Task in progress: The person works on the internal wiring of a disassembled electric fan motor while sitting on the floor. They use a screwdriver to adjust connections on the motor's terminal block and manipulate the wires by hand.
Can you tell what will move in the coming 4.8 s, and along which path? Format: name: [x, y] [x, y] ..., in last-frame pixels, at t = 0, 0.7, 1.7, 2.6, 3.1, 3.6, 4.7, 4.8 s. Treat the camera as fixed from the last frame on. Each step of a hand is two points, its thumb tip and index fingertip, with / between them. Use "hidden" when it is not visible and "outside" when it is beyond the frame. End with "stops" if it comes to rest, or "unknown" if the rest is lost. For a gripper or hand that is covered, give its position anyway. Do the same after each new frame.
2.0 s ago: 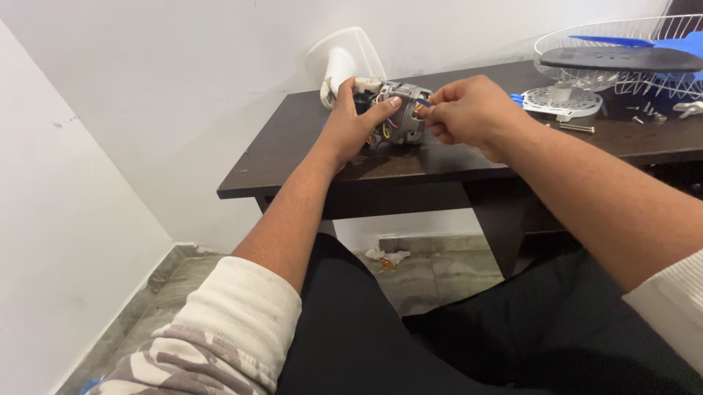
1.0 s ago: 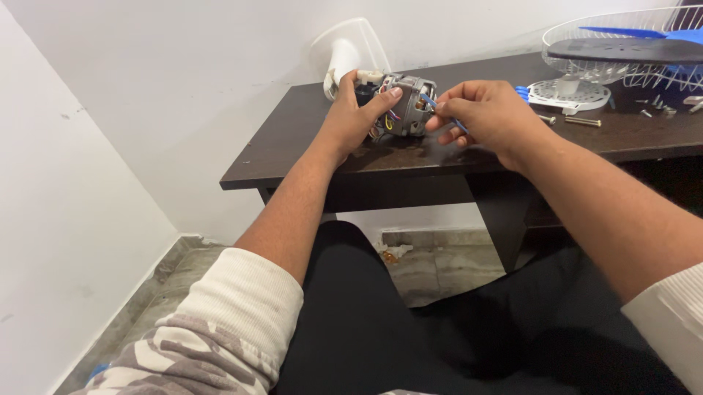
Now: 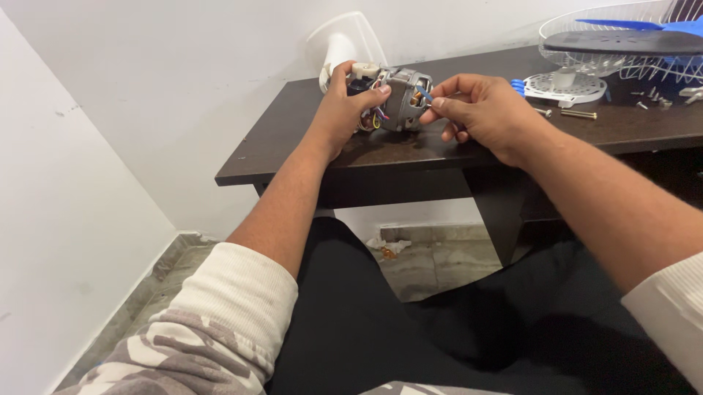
right hand: [435, 99]/[429, 103] [431, 104]/[432, 107] [433, 94]/[430, 104] [438, 95]/[433, 108] [430, 91]/[430, 106] [438, 92]/[440, 90] [425, 95]/[422, 100] [426, 97]/[422, 98]

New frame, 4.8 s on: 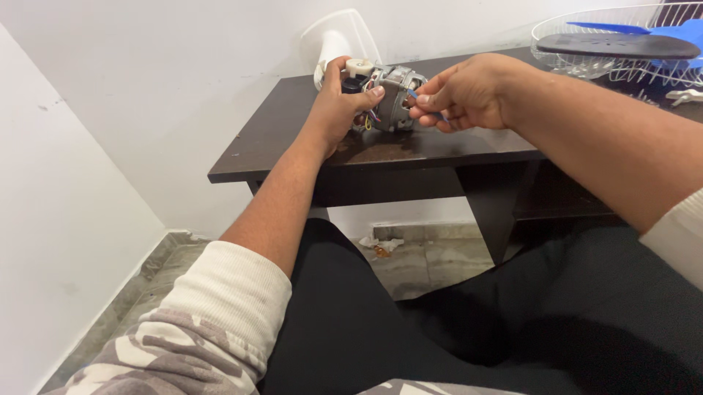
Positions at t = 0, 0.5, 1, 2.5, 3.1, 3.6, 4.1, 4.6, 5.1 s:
thin blue tool: [422, 102] [414, 89] hidden [479, 49] [435, 94] [433, 84] [413, 106] stops
left hand: [378, 90]/[351, 59] [379, 91]/[353, 57] [387, 85]/[357, 58] [419, 97]/[383, 64] [432, 102]/[382, 52] [415, 100]/[368, 52] [403, 120]/[368, 62] [397, 116]/[371, 64] [396, 117]/[376, 65]
right hand: [419, 97]/[415, 98] [416, 91]/[419, 97] [423, 86]/[428, 84] [485, 60]/[481, 53] [444, 104]/[440, 98] [447, 84]/[442, 96] [424, 108]/[417, 121] [428, 104]/[417, 125] [430, 106]/[418, 123]

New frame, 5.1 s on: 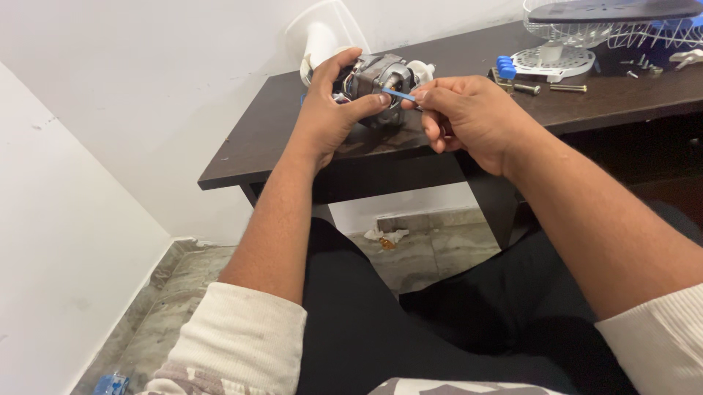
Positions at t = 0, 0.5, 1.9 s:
thin blue tool: [404, 97] [409, 91] [406, 77]
left hand: [385, 106]/[360, 53] [389, 100]/[358, 52] [392, 92]/[362, 50]
right hand: [419, 92]/[408, 111] [424, 90]/[413, 106] [420, 71]/[415, 86]

